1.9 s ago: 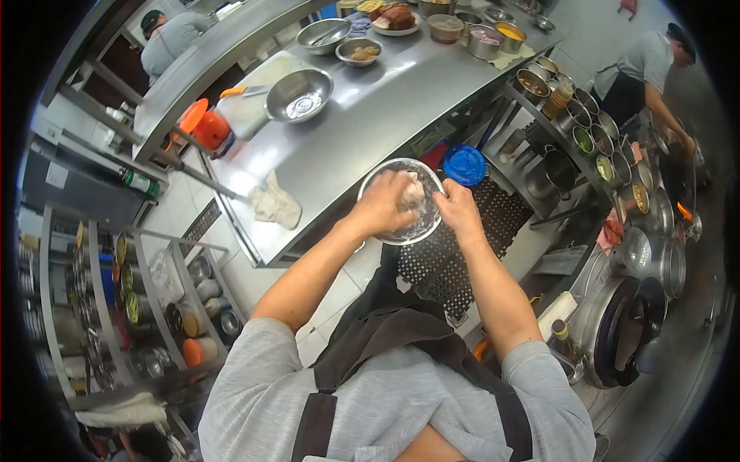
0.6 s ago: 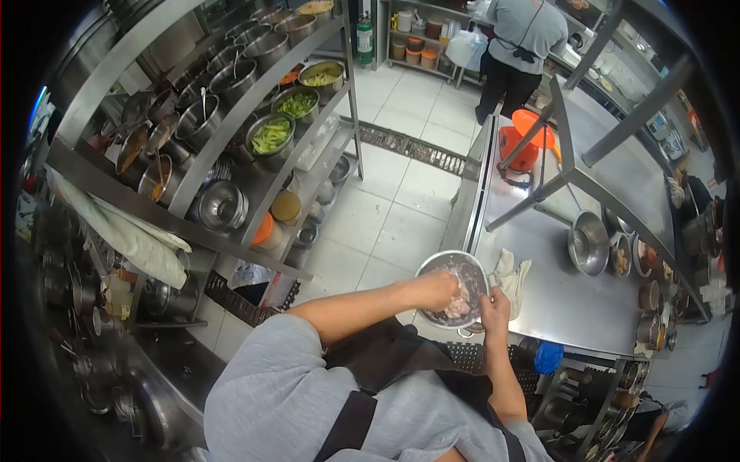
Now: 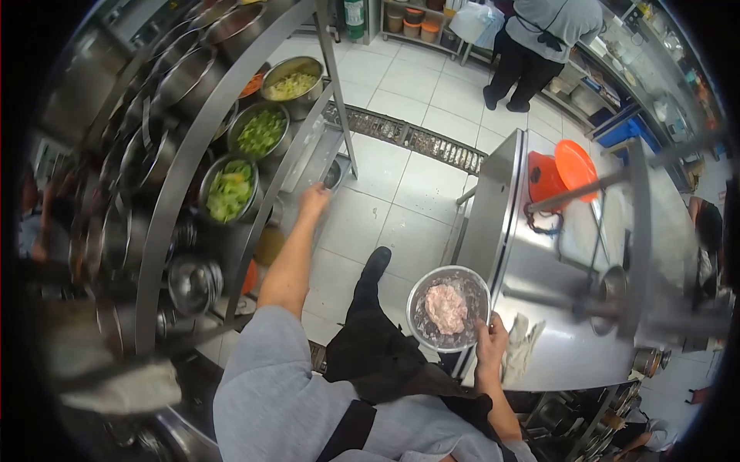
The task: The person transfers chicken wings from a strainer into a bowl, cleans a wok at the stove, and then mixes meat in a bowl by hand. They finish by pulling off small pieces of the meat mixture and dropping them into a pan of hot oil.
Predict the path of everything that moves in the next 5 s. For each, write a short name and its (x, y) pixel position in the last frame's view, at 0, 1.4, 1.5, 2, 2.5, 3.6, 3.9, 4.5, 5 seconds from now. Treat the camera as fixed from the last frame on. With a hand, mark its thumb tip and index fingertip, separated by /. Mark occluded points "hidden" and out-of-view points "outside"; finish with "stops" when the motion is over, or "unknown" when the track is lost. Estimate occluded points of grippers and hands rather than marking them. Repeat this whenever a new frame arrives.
steel mixing bowl: (449, 308) (451, 289) (457, 312) (514, 452) outside outside outside outside outside
large lump of raw meat mixture: (446, 307) (450, 287) (455, 311) (508, 455) outside outside outside outside outside
handful of white starch: hidden (320, 166) (359, 173) (519, 451) hidden hidden hidden hidden hidden
left hand: (329, 192)/(321, 185) (324, 164)/(321, 159) (364, 173)/(363, 166) (518, 453)/(525, 449) outside outside outside outside outside
right hand: (479, 321)/(479, 314) (475, 313)/(475, 310) (476, 339)/(474, 340) outside outside outside outside outside outside

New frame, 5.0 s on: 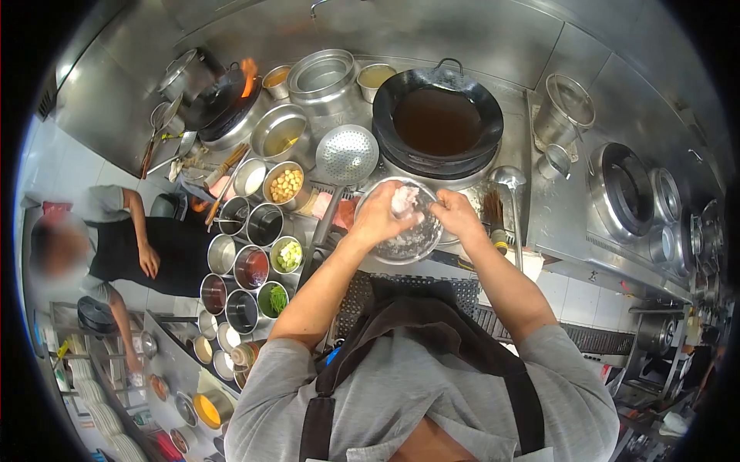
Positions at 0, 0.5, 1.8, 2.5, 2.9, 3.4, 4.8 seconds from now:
steel mixing bowl: (399, 221) (383, 217) (381, 218) (375, 222) (371, 219) (365, 235) (364, 230)
large lump of raw meat mixture: (402, 201) (400, 224) (384, 203) (395, 232) (378, 216) (381, 246) (358, 242)
left hand: (412, 213)/(402, 197) (411, 230)/(402, 205) (389, 219)/(386, 197) (403, 239)/(407, 217) (386, 225)/(386, 204) (383, 260)/(390, 233) (354, 238)/(355, 214)
right hand: (433, 206)/(442, 209) (415, 198)/(424, 195) (412, 200)/(420, 199) (408, 198)/(420, 201) (404, 204)/(417, 206) (389, 214)/(407, 213) (391, 212)/(407, 214)

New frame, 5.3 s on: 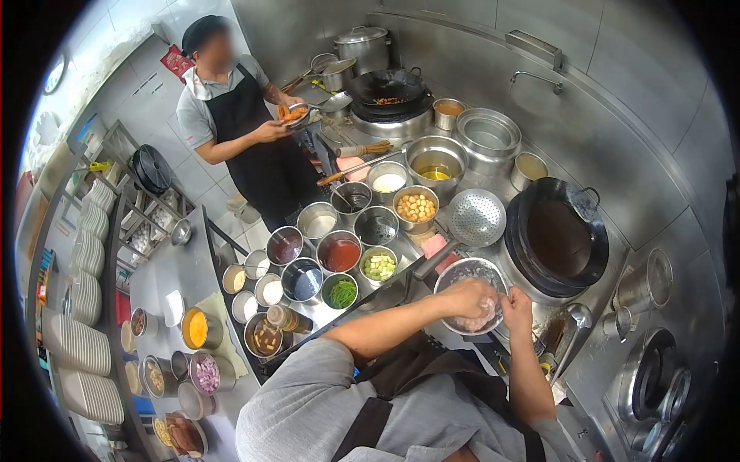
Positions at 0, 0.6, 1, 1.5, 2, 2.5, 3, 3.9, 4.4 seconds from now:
steel mixing bowl: (471, 296) (480, 297) (481, 298) (500, 287) (539, 312) (519, 335) (351, 461) outside hidden
large lump of raw meat mixture: (478, 313) (483, 319) (485, 294) (490, 310) (486, 279) (455, 324) (343, 458) (301, 427) (526, 339)
left hand: (485, 312)/(494, 300) (487, 326)/(495, 313) (489, 303)/(496, 286) (490, 321)/(502, 309) (490, 254)/(498, 256) (451, 303)/(459, 307) (320, 450)/(329, 447) (283, 448)/(282, 423) (530, 321)/(535, 314)
right hand: (503, 295)/(512, 303) (509, 293)/(518, 303) (507, 297)/(517, 306) (513, 283)/(523, 290) (535, 324)/(539, 332) (530, 344)/(539, 350) (392, 390)/(394, 382) (321, 442)/(310, 413) (539, 339)/(540, 323)

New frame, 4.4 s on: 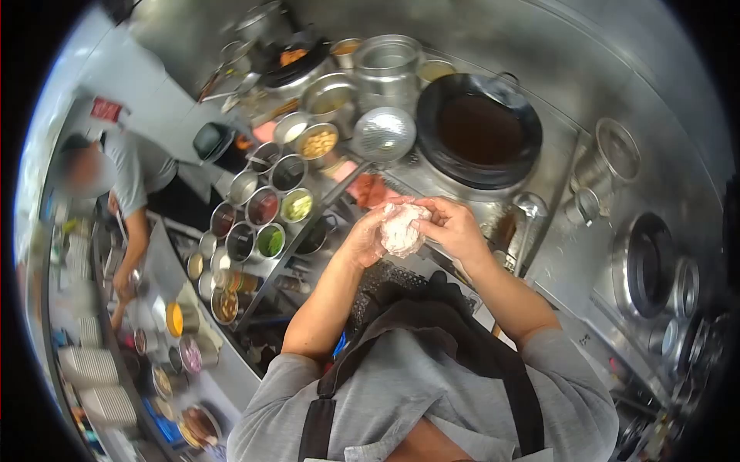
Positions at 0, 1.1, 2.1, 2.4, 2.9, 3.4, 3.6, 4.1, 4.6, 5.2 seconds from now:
large lump of raw meat mixture: (402, 229) (504, 225) (482, 176) (473, 178) (419, 171) (391, 160) (378, 162) (409, 148) stops
small piece of meat: hidden (572, 243) (573, 196) (576, 178) (518, 129) (468, 121) (451, 98) stops
left hand: (392, 207)/(410, 200) (513, 214)/(519, 200) (485, 166)/(488, 154) (475, 167)/(478, 159) (420, 163)/(428, 156) (393, 152)/(400, 145) (380, 153)/(389, 149) (408, 136)/(424, 131) (425, 148)/(431, 143) (425, 141)/(435, 137)
right hand: (417, 226)/(417, 208) (535, 235)/(532, 234) (534, 215)/(530, 213) (551, 195)/(538, 196) (522, 176)/(521, 186) (484, 145)/(488, 153) (496, 146)/(499, 147) (444, 157)/(451, 151) (424, 150)/(436, 135) (447, 145)/(454, 143)

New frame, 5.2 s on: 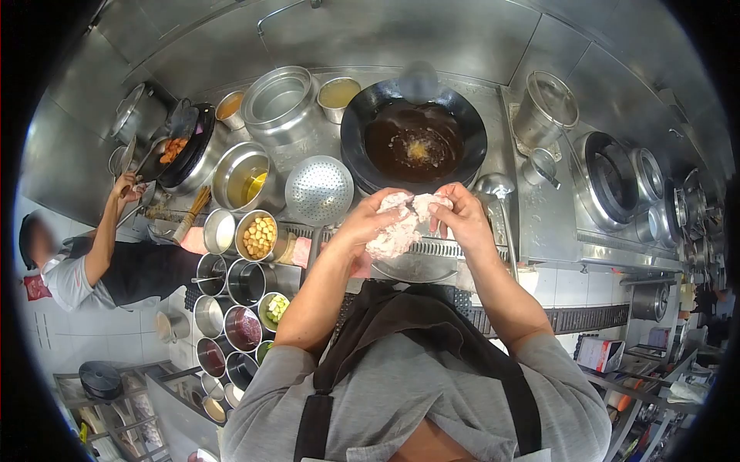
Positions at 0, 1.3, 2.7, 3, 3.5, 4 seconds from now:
large lump of raw meat mixture: (393, 226) (408, 233) (365, 228) (360, 229) (346, 231) (408, 196)
small piece of meat: (435, 204) (428, 214) (465, 198) (439, 179) (429, 145) (429, 145)
left hand: (406, 213)/(409, 199) (419, 221)/(419, 214) (362, 211)/(362, 205) (352, 210)/(358, 204) (319, 207)/(341, 211) (375, 188)/(383, 162)
right hand: (431, 207)/(435, 198) (428, 218)/(428, 214) (459, 197)/(461, 216) (434, 172)/(438, 178) (482, 195)/(480, 183) (419, 217)/(424, 186)

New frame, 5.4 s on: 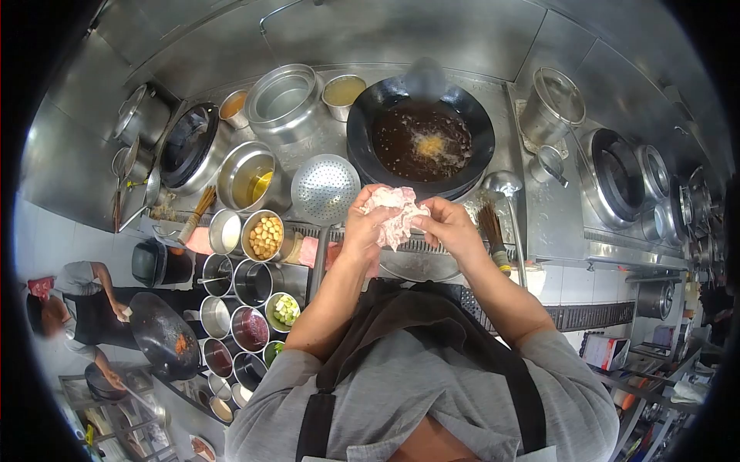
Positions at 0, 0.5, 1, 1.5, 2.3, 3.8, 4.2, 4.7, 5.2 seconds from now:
large lump of raw meat mixture: (393, 215) (389, 210) (392, 216) (373, 212) (358, 224) (371, 220) (385, 229) (389, 245) (377, 240)
small piece of meat: hidden hidden (431, 217) (442, 216) (421, 160) stops
small piece of meat: hidden hidden hidden hidden hidden hidden hidden (416, 228) (436, 212)
left hand: (397, 210)/(387, 188) (389, 205)/(378, 186) (394, 211)/(385, 188) (373, 207)/(365, 184) (353, 215)/(353, 198) (367, 209)/(365, 189) (388, 209)/(388, 203) (402, 230)/(400, 230) (388, 233)/(389, 225)
right hand: (415, 219)/(415, 215) (419, 218)/(416, 199) (423, 226)/(423, 220) (443, 200)/(449, 205) (466, 160)/(465, 153) (411, 209)/(416, 201) (410, 212)/(410, 206) (408, 232)/(407, 220) (440, 208)/(437, 206)

